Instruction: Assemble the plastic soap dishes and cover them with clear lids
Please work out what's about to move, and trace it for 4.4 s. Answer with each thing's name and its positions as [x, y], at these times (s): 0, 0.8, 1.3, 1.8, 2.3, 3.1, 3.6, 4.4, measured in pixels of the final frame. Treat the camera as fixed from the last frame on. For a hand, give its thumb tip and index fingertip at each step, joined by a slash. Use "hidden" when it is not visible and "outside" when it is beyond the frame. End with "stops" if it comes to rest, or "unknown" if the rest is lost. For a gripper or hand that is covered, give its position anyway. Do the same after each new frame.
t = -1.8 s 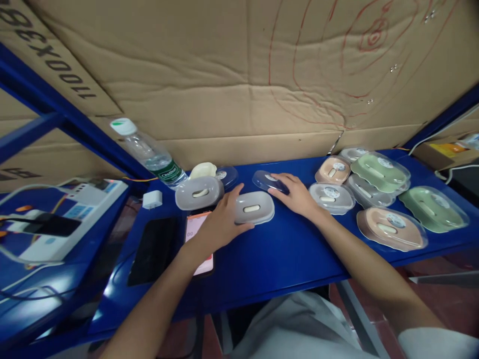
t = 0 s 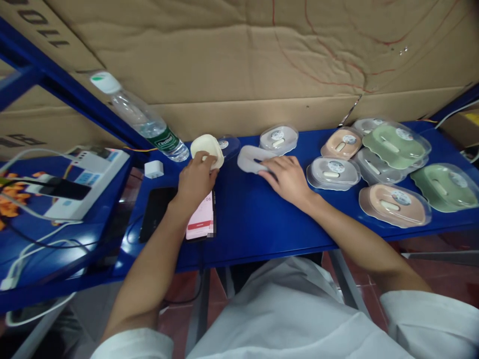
gray soap dish tray: [257, 161] [251, 171] [249, 176] stops
clear lid with sticker: [225, 146] [225, 146] [225, 146] [225, 146] [225, 146] [225, 146] [225, 146] [225, 157]
cream soap dish base: [207, 152] [249, 184] [249, 189] [251, 187] stops
left hand: [218, 170]/[218, 160] [242, 186]/[246, 172] [246, 193]/[244, 181] [243, 191]/[248, 178] [241, 177]/[240, 163] [243, 190]/[248, 170] [245, 192]/[247, 169] [225, 169]/[225, 158]
right hand: [259, 173]/[259, 168] [255, 188]/[246, 181] [255, 192]/[247, 187] [255, 189]/[247, 184] [254, 189]/[243, 187] [263, 189]/[250, 177] [259, 190]/[249, 179] [262, 190]/[256, 181]

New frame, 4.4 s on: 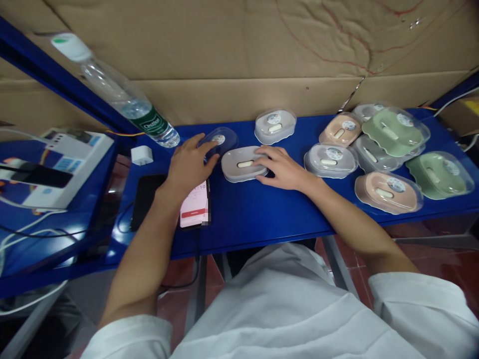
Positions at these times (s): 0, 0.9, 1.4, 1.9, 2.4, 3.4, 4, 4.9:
gray soap dish tray: [275, 128] [275, 128] [275, 128] [275, 128] [275, 128] [258, 135] [256, 139] [256, 139]
gray soap dish tray: [245, 164] [250, 158] [246, 157] [245, 155] [243, 156] [213, 139] [210, 139] [209, 140]
clear lid with sticker: [275, 123] [275, 123] [275, 123] [275, 123] [275, 123] [258, 131] [256, 134] [256, 134]
clear lid with sticker: [219, 142] [250, 154] [246, 152] [245, 150] [243, 151] [213, 135] [210, 134] [208, 134]
cream soap dish base: [245, 171] [250, 163] [246, 161] [245, 159] [243, 160] [214, 142] stops
cream soap dish base: [275, 131] [275, 131] [275, 131] [275, 131] [275, 131] [258, 138] [257, 142] [256, 142]
left hand: [218, 155]/[218, 143] [242, 169]/[245, 153] [238, 167]/[244, 152] [238, 166]/[239, 147] [234, 169]/[235, 148] [209, 151]/[204, 130] [216, 152]/[214, 136] [214, 151]/[211, 136]
right hand: [258, 178]/[252, 167] [254, 173]/[251, 141] [257, 170]/[250, 143] [258, 166]/[251, 140] [257, 169]/[250, 142] [260, 162]/[251, 143] [267, 151]/[270, 130] [266, 157]/[266, 135]

